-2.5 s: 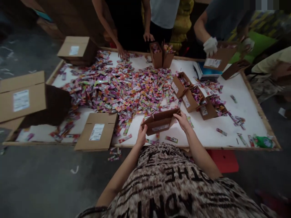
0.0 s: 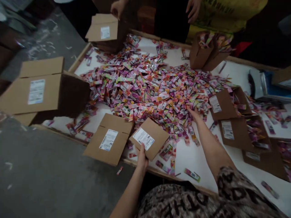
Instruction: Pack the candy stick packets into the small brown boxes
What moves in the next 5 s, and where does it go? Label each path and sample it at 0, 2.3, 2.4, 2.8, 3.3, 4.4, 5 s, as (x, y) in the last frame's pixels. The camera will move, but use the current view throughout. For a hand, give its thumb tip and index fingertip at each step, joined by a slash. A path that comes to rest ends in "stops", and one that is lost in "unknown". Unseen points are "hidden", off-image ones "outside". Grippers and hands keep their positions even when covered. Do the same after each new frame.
small brown cardboard box: (149, 139) (155, 139) (155, 139) (149, 136) (150, 137) (159, 146) (156, 151)

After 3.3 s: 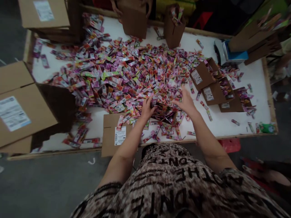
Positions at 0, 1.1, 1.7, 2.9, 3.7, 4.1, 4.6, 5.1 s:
small brown cardboard box: (165, 113) (162, 115) (168, 117) (240, 104) (231, 96) stops
small brown cardboard box: (117, 134) (117, 134) (117, 134) (117, 134) (117, 134) (119, 136) (123, 131) (158, 119)
left hand: (154, 107)/(152, 96) (151, 112)/(150, 111) (152, 113)/(153, 112) (178, 132)/(177, 131) (169, 108)/(164, 106) (115, 147)/(104, 156) (112, 146)/(111, 150) (140, 148)/(138, 145)
right hand: (171, 102)/(180, 87) (177, 126)/(175, 121) (175, 116)/(180, 105) (240, 109)/(240, 110) (175, 95)/(172, 95) (141, 117)/(141, 117) (133, 118)/(132, 111) (166, 108)/(165, 99)

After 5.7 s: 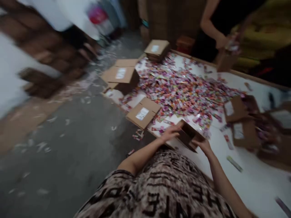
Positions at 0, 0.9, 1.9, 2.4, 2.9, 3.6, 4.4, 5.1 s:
small brown cardboard box: (189, 136) (181, 137) (167, 118) (173, 122) (173, 120) (182, 121) (172, 125) (252, 162)
left hand: (179, 133)/(180, 129) (183, 139)/(182, 138) (162, 116)/(160, 117) (170, 121)/(169, 121) (172, 124)/(168, 116) (172, 120)/(175, 112) unknown
right hand: (192, 137)/(195, 134) (186, 144)/(184, 141) (189, 92)/(194, 95) (182, 109)/(183, 106) (179, 123)/(175, 120) (192, 123)/(196, 118) (177, 135)/(177, 129) (244, 163)/(247, 163)

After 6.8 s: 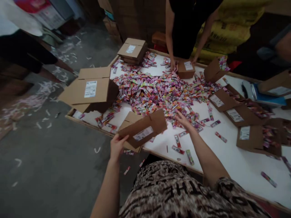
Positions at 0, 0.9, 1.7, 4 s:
small brown cardboard box: (142, 129) (189, 149) (190, 155) (160, 138)
left hand: (130, 135)/(126, 133) (187, 153)/(185, 152) (194, 153)/(193, 149) (160, 135)/(156, 135)
right hand: (174, 118)/(173, 114) (201, 149)/(200, 144) (195, 158)/(191, 151) (182, 97)/(183, 94)

